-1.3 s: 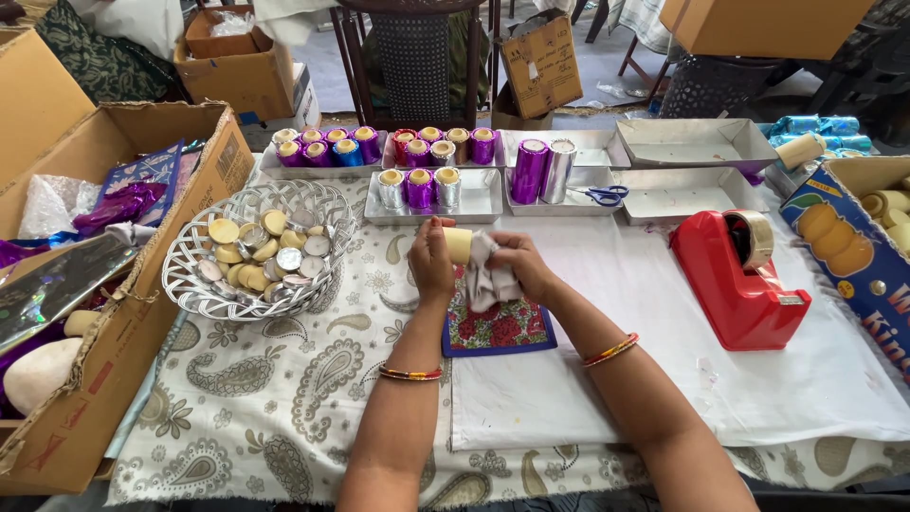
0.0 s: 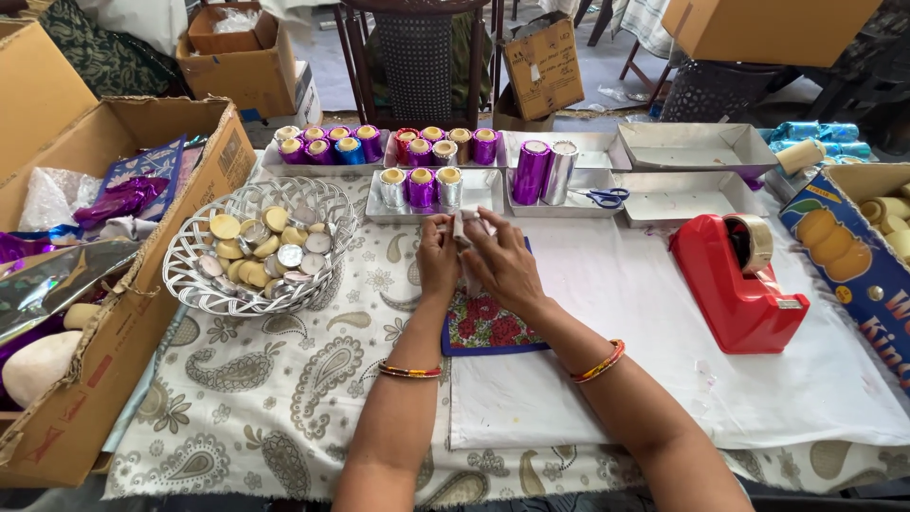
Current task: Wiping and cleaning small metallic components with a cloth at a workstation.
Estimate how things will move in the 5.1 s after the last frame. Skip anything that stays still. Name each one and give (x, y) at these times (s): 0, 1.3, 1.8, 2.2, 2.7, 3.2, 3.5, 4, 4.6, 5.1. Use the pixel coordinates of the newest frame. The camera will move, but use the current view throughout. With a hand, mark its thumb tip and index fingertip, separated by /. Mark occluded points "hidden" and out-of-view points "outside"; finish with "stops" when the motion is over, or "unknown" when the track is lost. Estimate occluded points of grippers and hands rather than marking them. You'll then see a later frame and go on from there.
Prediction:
white wiping cloth: (475, 250) (481, 235) (496, 253) (499, 254) (485, 238) (501, 256) (489, 220) (509, 229) (496, 238) (495, 241)
left hand: (454, 219)/(452, 223) (460, 223)/(463, 232) (463, 225)/(472, 230) (471, 232)/(474, 233) (471, 232)/(477, 234) (479, 230)/(473, 242) (462, 221)/(465, 238) (466, 224)/(462, 232) (474, 226)/(472, 238) (471, 230)/(473, 240)
right hand: (467, 253)/(468, 225) (472, 258)/(477, 218) (476, 255)/(488, 213) (482, 260)/(493, 217) (477, 266)/(482, 220) (487, 239)/(499, 218) (485, 248)/(486, 211) (497, 233)/(506, 215) (495, 234)/(497, 205) (485, 239)/(489, 214)

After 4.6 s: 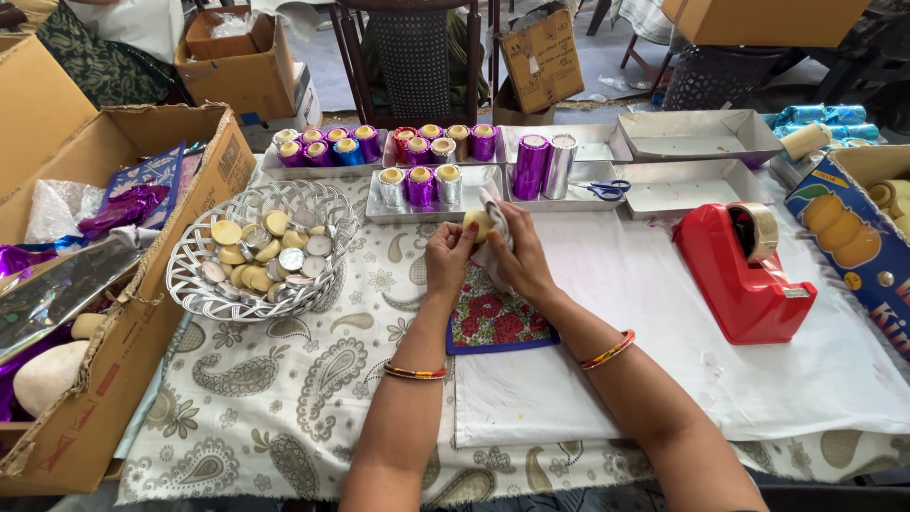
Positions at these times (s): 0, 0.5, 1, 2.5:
right hand: (493, 230)/(495, 202) (484, 236)/(487, 210) (480, 252)/(476, 216) (477, 258)/(479, 215)

